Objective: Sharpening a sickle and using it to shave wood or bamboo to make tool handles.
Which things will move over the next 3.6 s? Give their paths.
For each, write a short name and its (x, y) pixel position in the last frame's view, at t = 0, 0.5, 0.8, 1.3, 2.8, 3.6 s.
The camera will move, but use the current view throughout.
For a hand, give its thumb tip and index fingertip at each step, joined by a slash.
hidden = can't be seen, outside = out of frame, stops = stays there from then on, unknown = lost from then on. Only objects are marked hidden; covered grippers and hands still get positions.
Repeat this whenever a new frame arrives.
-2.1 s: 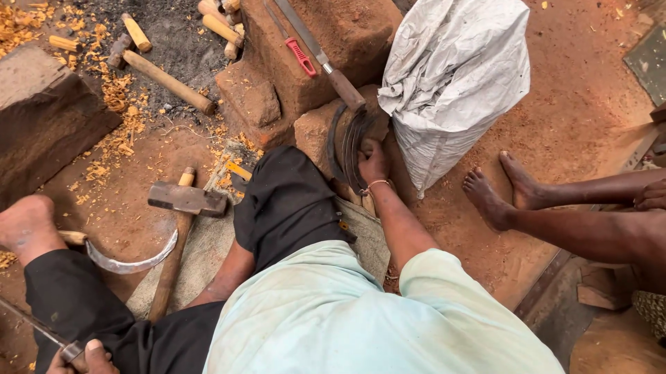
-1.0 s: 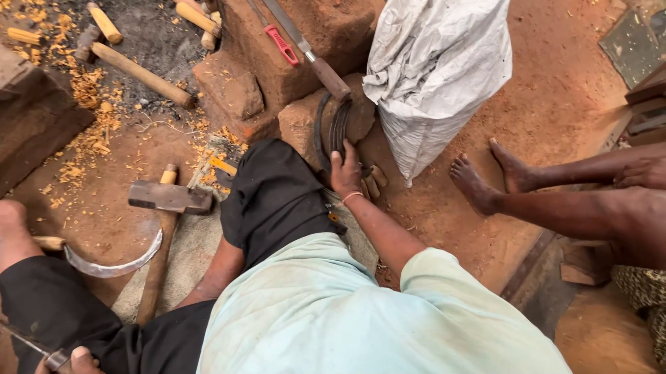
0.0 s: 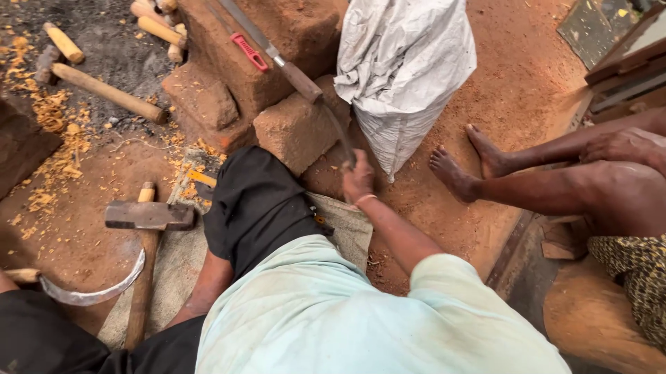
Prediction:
bunch of dark sickles: (343, 140) (378, 164) (368, 164) (353, 149) (327, 133) (301, 146)
metal file with wooden handle: hidden hidden outside outside (22, 373) (199, 226)
left hand: (101, 321)/(73, 325) (95, 328)/(71, 331) (88, 354)/(63, 357) outside outside (118, 301)/(104, 296)
right hand: (345, 162)/(349, 152) (377, 170)/(376, 156) (369, 165)/(362, 156) (345, 147)/(348, 143) (318, 143)/(338, 131) (204, 245)/(196, 227)

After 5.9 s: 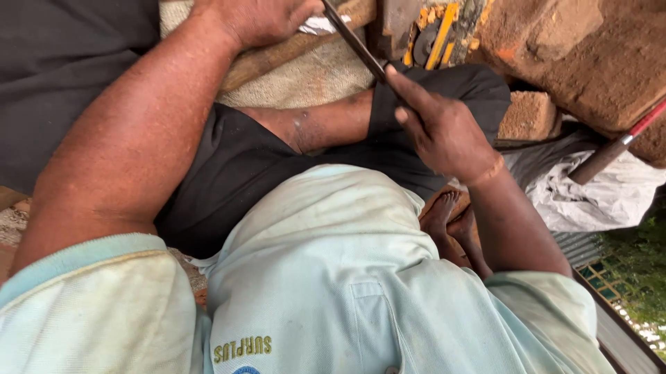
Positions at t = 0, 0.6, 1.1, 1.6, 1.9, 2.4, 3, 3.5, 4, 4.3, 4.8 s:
metal file with wooden handle: (364, 54) (339, 30) (368, 57) (353, 47) (364, 66) (337, 27) (351, 57) (362, 59) (332, 24) (361, 57) (327, 20)
left hand: (318, 7)/(297, 10) (317, 16)/(300, 18) (316, 10)/(297, 9) (317, 13)/(300, 16) (314, 15)/(292, 16) (318, 18)/(300, 20) (317, 15)/(291, 11) (320, 21)/(294, 19) unknown
right hand: (394, 112)/(389, 66) (372, 81)/(360, 33) (398, 119)/(392, 68) (376, 99)/(364, 47) (385, 114)/(378, 66) (363, 89)/(354, 40) (372, 105)/(366, 56) (377, 114)/(371, 65) (353, 81)/(347, 30) (377, 114)/(372, 63) (348, 78)/(343, 27)

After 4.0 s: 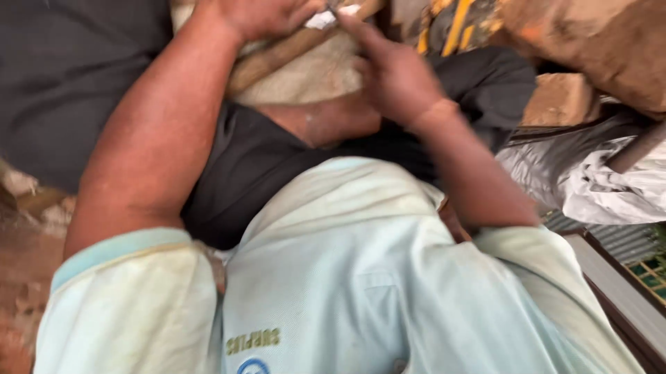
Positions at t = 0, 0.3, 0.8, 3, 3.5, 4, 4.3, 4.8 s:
metal file with wooden handle: (337, 16) (367, 47) (332, 12) (401, 23) (394, 59) (347, 32) (360, 51) (348, 34)
sickle with shiny blade and wooden handle: (332, 20) (331, 19) hidden (323, 15) (321, 18) stops
right hand: (362, 72)/(353, 21) (386, 104)/(377, 53) (356, 69)/(349, 18) (388, 53)/(403, 15) (405, 114)/(411, 54) (374, 86)/(355, 26) (394, 112)/(380, 53) (373, 89)/(353, 31)

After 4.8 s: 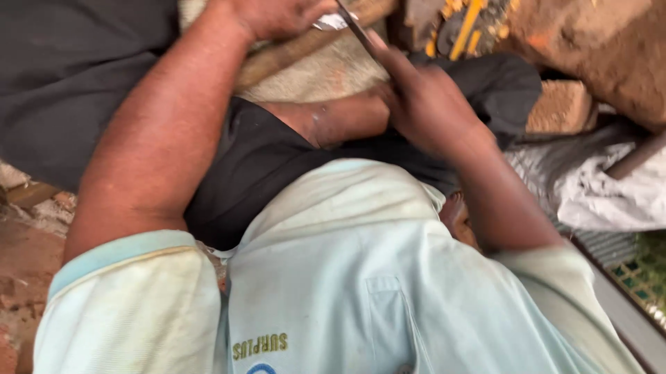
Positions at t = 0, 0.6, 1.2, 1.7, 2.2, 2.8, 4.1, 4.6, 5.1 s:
metal file with wooden handle: (361, 36) (355, 37) (343, 17) (337, 10) (361, 52) (334, 10) (369, 29) (341, 4) (350, 20)
left hand: (329, 10)/(310, 17) (330, 10)/(306, 4) (325, 13)/(313, 16) (328, 12)/(304, 8) (328, 9)/(304, 8) (322, 7)/(302, 3) unknown
right hand: (382, 93)/(367, 34) (377, 100)/(374, 42) (375, 85)/(359, 26) (358, 71)/(355, 17) (386, 114)/(382, 55) (360, 68)/(356, 10) (404, 87)/(384, 25) (370, 67)/(361, 7) (379, 87)/(373, 30)

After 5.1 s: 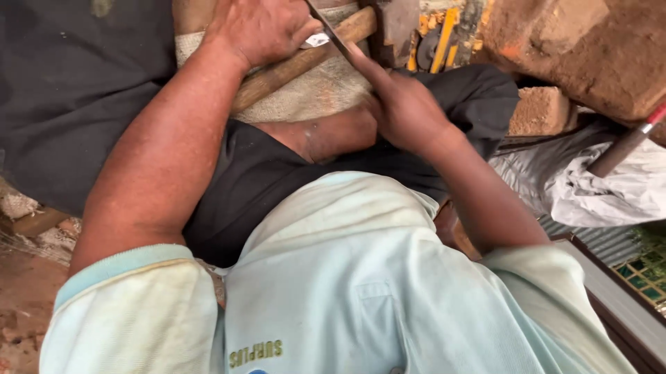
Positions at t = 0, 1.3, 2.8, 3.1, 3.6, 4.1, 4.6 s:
metal file with wooden handle: (336, 41) (347, 57) (374, 37) (352, 68) (362, 64) (345, 52) (328, 31)
left hand: (319, 25)/(294, 21) (312, 34)/(297, 38) (313, 22)/(289, 20) (317, 26)/(292, 21) (322, 24)/(301, 14) (322, 32)/(303, 29) (321, 32)/(299, 27)
right hand: (368, 100)/(358, 49) (375, 118)/(358, 63) (382, 87)/(383, 34) (376, 118)/(367, 63) (392, 116)/(382, 61) (371, 105)/(358, 51) (357, 90)/(349, 39)

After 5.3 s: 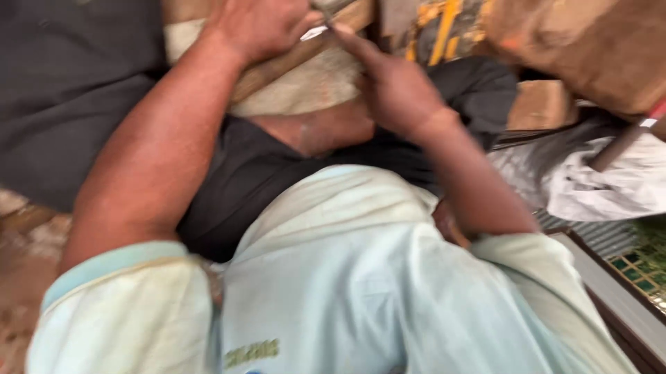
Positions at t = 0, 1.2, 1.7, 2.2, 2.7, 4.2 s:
metal file with wooden handle: (327, 21) (466, 66) (510, 67) (515, 58) (529, 68) (518, 72)
sickle with shiny blade and wooden handle: (312, 32) (240, 22) outside outside outside (299, 226)
left hand: (320, 23)/(295, 20) outside outside outside outside (295, 254)/(278, 264)
right hand: (367, 89)/(350, 37) (458, 127)/(452, 97) (495, 114)/(482, 86) (501, 100)/(490, 72) (532, 106)/(509, 77) (514, 96)/(492, 83)

